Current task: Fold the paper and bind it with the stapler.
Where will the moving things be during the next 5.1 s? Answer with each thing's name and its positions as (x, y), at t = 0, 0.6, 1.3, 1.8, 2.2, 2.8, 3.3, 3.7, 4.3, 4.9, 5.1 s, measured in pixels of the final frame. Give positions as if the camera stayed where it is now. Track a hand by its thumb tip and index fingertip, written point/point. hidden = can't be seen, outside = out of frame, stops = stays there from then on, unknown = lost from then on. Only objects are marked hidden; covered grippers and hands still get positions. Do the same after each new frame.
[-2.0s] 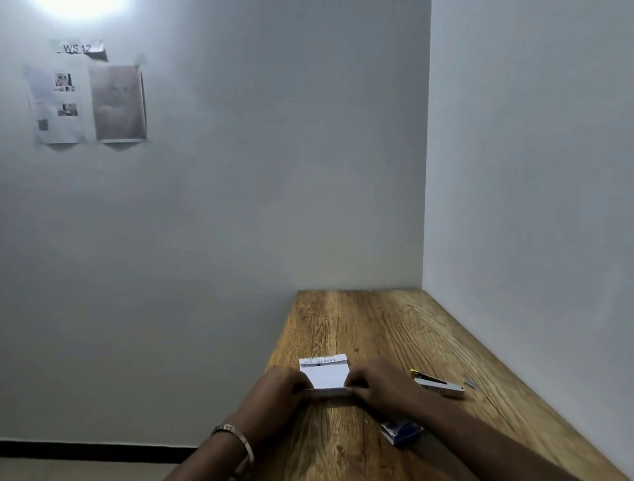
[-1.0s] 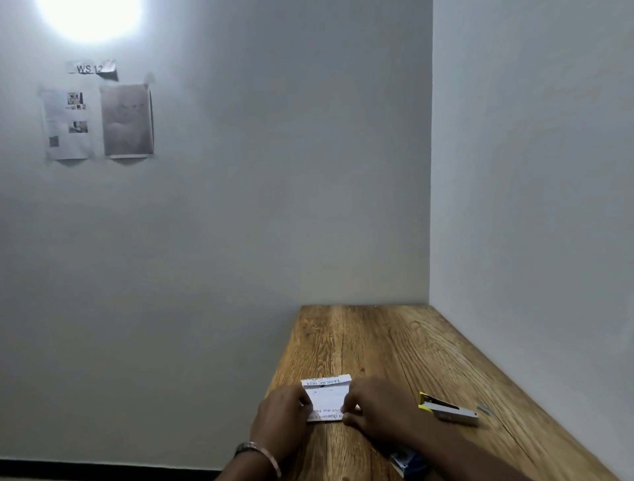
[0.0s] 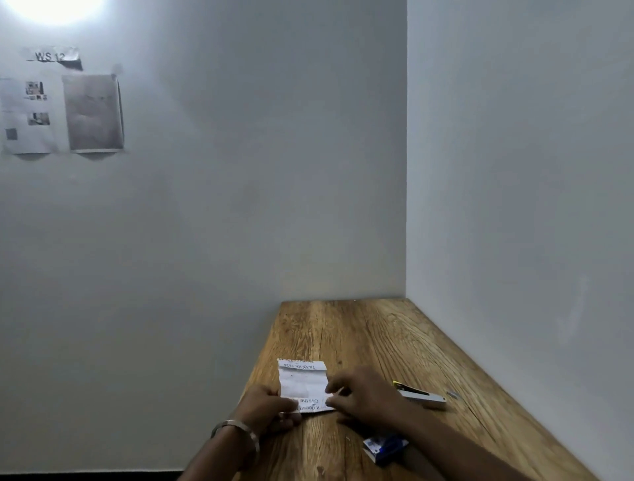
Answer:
folded white printed paper: (303, 386) (301, 378) (290, 373) (285, 371) (285, 368) (285, 366) (282, 369) (287, 372) (293, 376) stops
yellow and silver stapler: (420, 397) (396, 392) (336, 401) (324, 394) (323, 395) (320, 396) (318, 391) (336, 385) (405, 370) (408, 396) (402, 397)
left hand: (297, 409)/(294, 407) (297, 402)/(296, 400) (291, 397)/(289, 391) (291, 394)/(289, 388) (291, 395)/(291, 388) (291, 396)/(291, 389) (290, 395)/(289, 387) (287, 392)/(286, 386) (290, 396)/(289, 390) stops
right hand: (325, 399)/(326, 385) (394, 399)/(394, 393) (319, 375)/(324, 411) (305, 378)/(304, 400) (303, 380)/(306, 398) (304, 379)/(308, 395) (309, 366)/(299, 393) (329, 368)/(324, 389) (403, 383)/(401, 365) (406, 408)/(407, 392) (396, 388)/(403, 364)

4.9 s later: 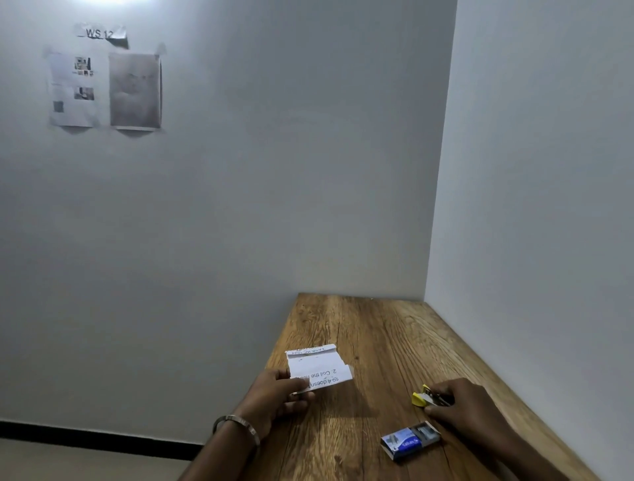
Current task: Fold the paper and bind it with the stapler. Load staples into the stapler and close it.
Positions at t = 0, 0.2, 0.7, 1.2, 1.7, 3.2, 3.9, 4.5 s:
folded white printed paper: (318, 367) (319, 368) (317, 370) (319, 381) (320, 379) (314, 308) stops
left hand: (310, 385)/(306, 379) (310, 385)/(306, 380) (311, 385)/(310, 381) (308, 382)/(297, 366) (304, 394)/(301, 401) (309, 317)/(301, 303) (327, 360)/(315, 352) (349, 413)/(352, 418)
right hand: (423, 411)/(425, 394) (415, 390)/(423, 366) (335, 390)/(326, 357) (330, 398)/(327, 384) (333, 396)/(334, 395) (311, 323)/(321, 307) (333, 364)/(339, 348) (356, 414)/(367, 428)

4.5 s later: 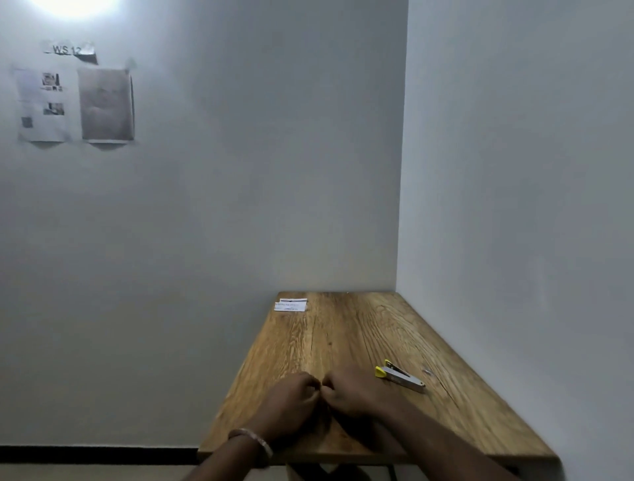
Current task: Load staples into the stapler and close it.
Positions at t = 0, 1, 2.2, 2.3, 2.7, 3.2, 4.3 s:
left hand: (319, 386)/(322, 391) (378, 416)/(364, 393) (370, 412)/(359, 395) (370, 412)/(359, 395) (370, 412)/(359, 395) (370, 413)/(359, 394) (363, 407)/(354, 393)
right hand: (324, 386)/(334, 398) (426, 372)/(434, 368) (379, 401)/(375, 391) (378, 402)/(374, 393) (377, 400)/(369, 389) (378, 401)/(370, 385) (375, 401)/(374, 394)

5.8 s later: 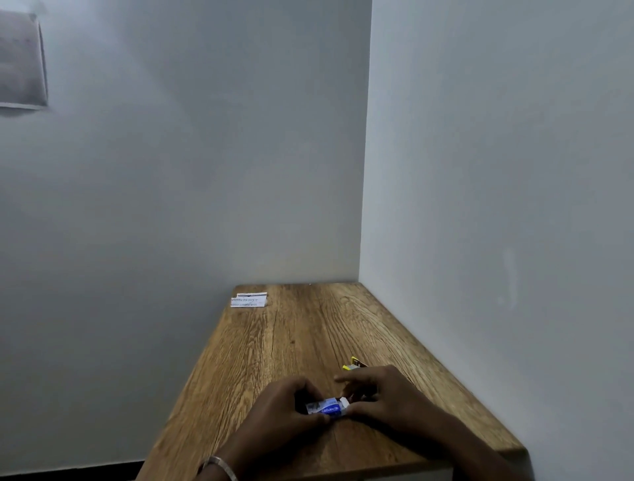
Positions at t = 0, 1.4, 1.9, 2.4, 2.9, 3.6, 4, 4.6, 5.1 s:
yellow and silver stapler: (356, 366) (356, 366) (356, 366) (364, 370) (317, 379) (317, 379) (316, 387) (319, 376) (320, 339)
blue staple box: (327, 408) (323, 407) (321, 411) (322, 411) (321, 411) (320, 386) (316, 376) (318, 367) (320, 335)
left hand: (330, 415)/(322, 399) (330, 416)/(326, 398) (313, 420)/(317, 399) (318, 418)/(314, 387) (318, 424)/(315, 395) (312, 396)/(317, 379) (307, 384)/(312, 373) (310, 371)/(314, 362) (313, 336)/(314, 333)
right hand: (342, 408)/(334, 375) (336, 413)/(327, 385) (333, 412)/(324, 395) (360, 373)/(361, 357) (315, 389)/(307, 368) (327, 389)/(321, 371) (325, 379)/(319, 362) (328, 374)/(321, 355) (329, 340)/(321, 329)

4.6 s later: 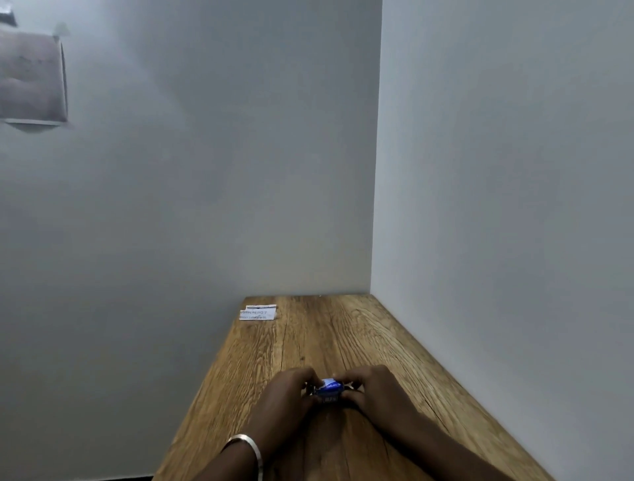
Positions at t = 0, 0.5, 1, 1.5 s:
yellow and silver stapler: (330, 398) (331, 359) (337, 326) (342, 309)
blue staple box: (329, 387) (331, 351) (337, 322) (342, 305)
left hand: (321, 391)/(325, 381) (324, 353)/(324, 349) (332, 322)/(333, 319) (337, 307)/(336, 304)
right hand: (339, 394)/(332, 374) (340, 357)/(331, 344) (346, 325)/(340, 316) (349, 309)/(345, 301)

